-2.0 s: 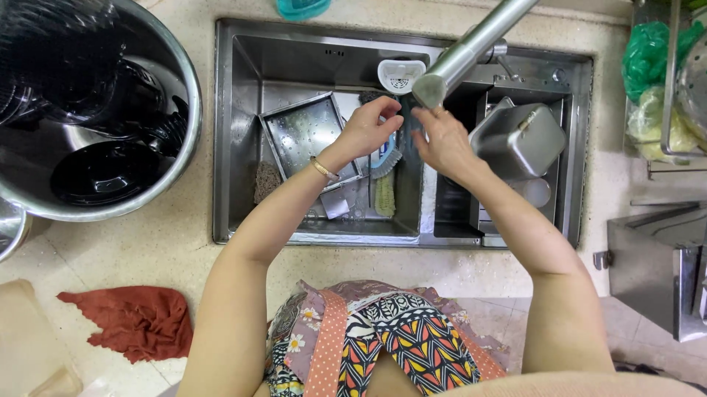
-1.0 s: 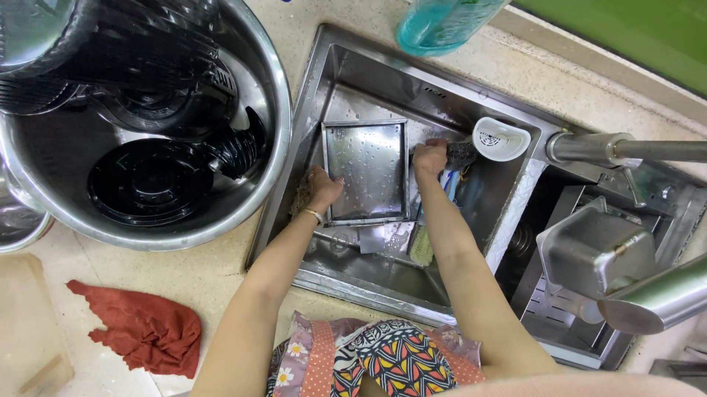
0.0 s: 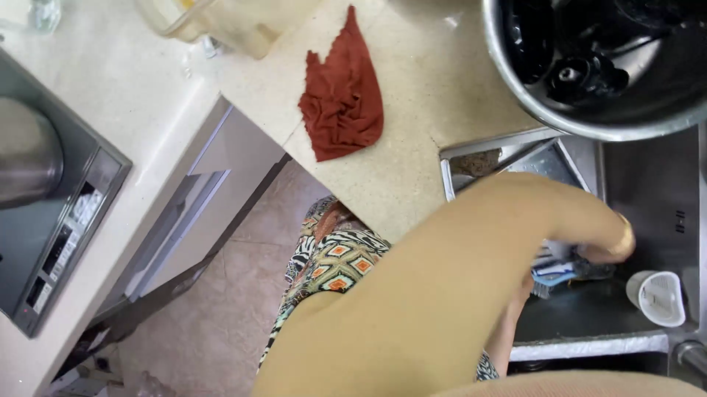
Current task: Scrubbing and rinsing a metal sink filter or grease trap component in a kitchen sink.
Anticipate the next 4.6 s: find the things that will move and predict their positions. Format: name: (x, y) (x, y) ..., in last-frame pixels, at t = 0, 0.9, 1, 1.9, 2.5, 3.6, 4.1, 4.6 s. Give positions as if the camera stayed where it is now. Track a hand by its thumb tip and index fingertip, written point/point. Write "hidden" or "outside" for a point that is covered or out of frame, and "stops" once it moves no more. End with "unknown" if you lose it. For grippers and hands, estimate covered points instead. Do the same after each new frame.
square metal tray: (541, 163) (534, 233) (545, 228) (598, 257) (602, 275) (620, 245) (666, 270) (659, 295)
white toothbrush: hidden (553, 219) (562, 205) (514, 241) (509, 246) (697, 280) (575, 277) (556, 280)
left hand: (559, 268)/(568, 238) (530, 198)/(514, 195) (532, 197)/(518, 197) (579, 201)/(557, 207) (594, 219)/(569, 218) (611, 228)/(588, 221) (630, 249)/(618, 230) (622, 259)/(615, 240)
right hand: (510, 255)/(511, 246) (544, 236)/(568, 229) (548, 223)/(571, 215) (537, 286)/(535, 267) (533, 271)/(526, 258) (638, 301)/(699, 301) (562, 310)/(566, 301) (560, 326)/(566, 312)

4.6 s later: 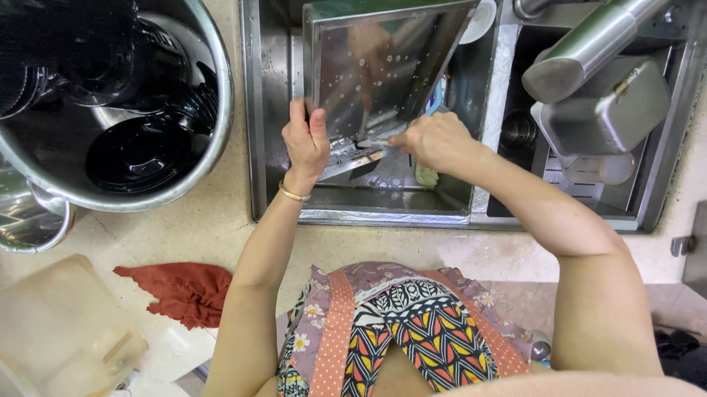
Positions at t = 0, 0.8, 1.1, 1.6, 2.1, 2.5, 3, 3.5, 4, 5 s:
square metal tray: (378, 77) (436, 109) (415, 102) (434, 110) (441, 116) (451, 123) (441, 120) (420, 126) (356, 91) (381, 89)
white toothbrush: (373, 142) (378, 146) (379, 147) hidden hidden hidden hidden (389, 161) (393, 130) (345, 116)
left hand: (325, 117)/(317, 111) (378, 149)/(359, 127) (365, 148)/(347, 129) (380, 146)/(363, 128) (377, 141)/(362, 125) (389, 144)/(372, 128) (390, 142)/(371, 127) (374, 145)/(355, 129) (321, 115)/(315, 117) (322, 112)/(336, 118)
right hand: (404, 159)/(394, 149) (376, 156)/(381, 156) (389, 153)/(386, 156) (389, 165)/(387, 163) (393, 175)/(391, 172) (398, 170)/(392, 166) (399, 174)/(391, 171) (404, 161)/(400, 160) (416, 146)/(407, 136) (369, 133)/(356, 115)

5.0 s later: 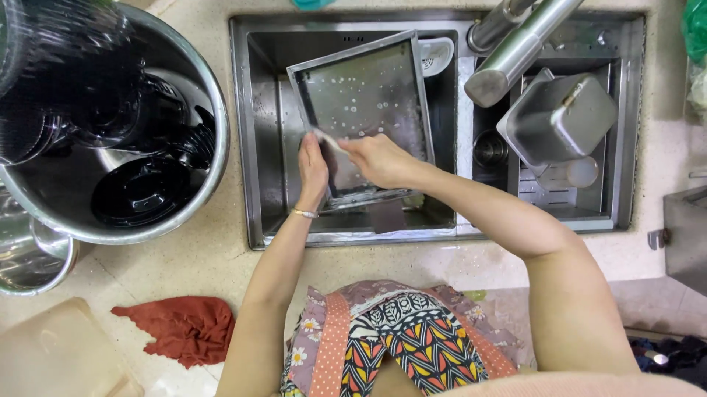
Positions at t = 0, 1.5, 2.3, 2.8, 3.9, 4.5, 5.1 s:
square metal tray: (362, 116) (400, 139) (366, 154) (360, 140) (366, 157) stops
gray-handled small brush: (383, 166) (383, 166) (383, 166) (383, 166) (440, 141) (422, 143) (445, 134)
left hand: (309, 139)/(323, 144) (398, 152)/(405, 133) (391, 142)/(382, 132) (370, 133)/(364, 131) (388, 107)/(395, 115) (380, 73)/(404, 82) (365, 77)/(367, 68)
right hand: (353, 155)/(341, 139) (408, 175)/(406, 138) (399, 96)/(395, 114) (378, 155)/(379, 171) (438, 163)/(427, 148) (424, 162)/(414, 149) (391, 157)/(389, 134)

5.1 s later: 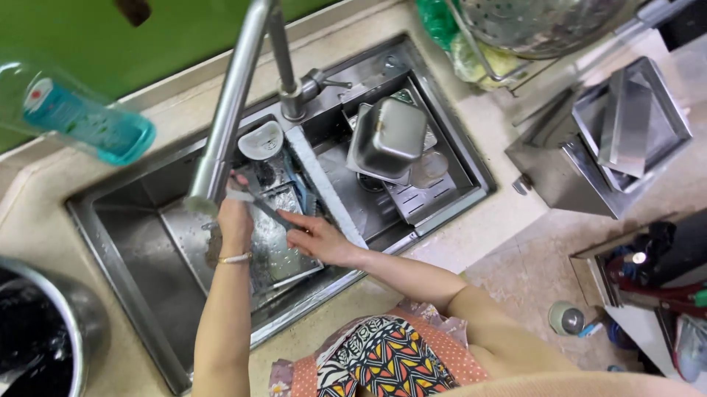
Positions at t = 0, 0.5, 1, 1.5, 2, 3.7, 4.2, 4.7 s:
square metal tray: (276, 245) (276, 245) (277, 223) (273, 213) stops
gray-handled small brush: (268, 211) (467, 166) (494, 76) (478, 73) (493, 3) (493, 3) (493, 3) hidden
deep steel container: (390, 137) (390, 137) (390, 137) (390, 137) (390, 137) (330, 63) (304, 42) (308, 33)
left hand: (241, 180)/(239, 173) (261, 153)/(263, 153) (280, 165)/(264, 159) (272, 162)/(264, 162) (296, 158)/(287, 149) unknown
right hand: (294, 230)/(283, 212) (442, 185)/(448, 166) (488, 103)/(485, 100) (515, 77)/(491, 83) (396, 130)/(401, 114) (282, 92)/(270, 60) (278, 74)/(269, 58) (303, 42)/(288, 26)

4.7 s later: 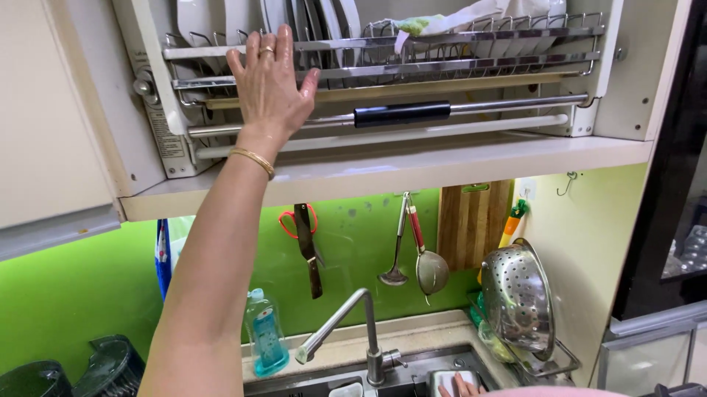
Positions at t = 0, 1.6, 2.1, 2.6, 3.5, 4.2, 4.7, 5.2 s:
deep steel container: (455, 386) (454, 297) hidden hidden hidden (373, 138) hidden hidden
rectangular steel lid: hidden hidden hidden hidden hidden hidden outside (409, 364)
pull-down dish rack: (387, 72) (364, 224) (377, 242) (368, 237) (394, 315) stops
left hand: (311, 72)/(277, 26) (329, 269)/(309, 240) (337, 296)/(318, 269) (323, 296)/(306, 268) outside outside outside outside
right hand: (452, 391)/(441, 376) (551, 287)/(499, 249) unknown

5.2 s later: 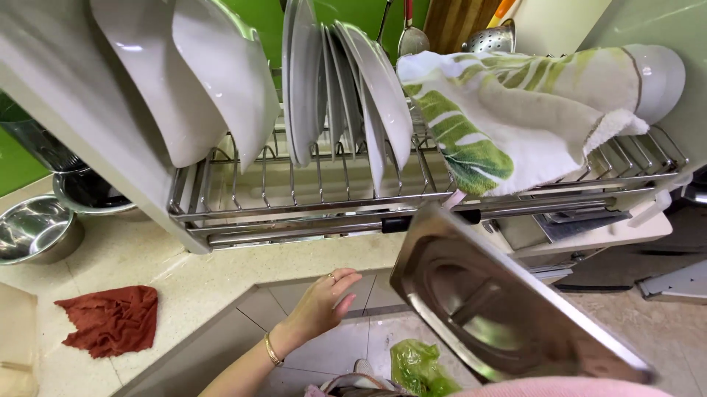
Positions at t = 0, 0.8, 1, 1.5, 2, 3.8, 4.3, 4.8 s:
rectangular steel lid: (415, 221) (401, 134) (390, 154) (431, 140) (480, 121) hidden hidden hidden
pull-down dish rack: (414, 176) (414, 176) (414, 176) (414, 176) (429, 222) hidden hidden hidden
faucet lever handle: hidden hidden hidden hidden hidden (440, 217) (490, 224) hidden
left hand: (350, 296)/(357, 276) (332, 297)/(330, 277) (321, 330)/(319, 318) (293, 342)/(284, 335) (226, 315)/(225, 296) (351, 302)/(352, 303) (401, 293)/(399, 290) (405, 289)/(399, 278)

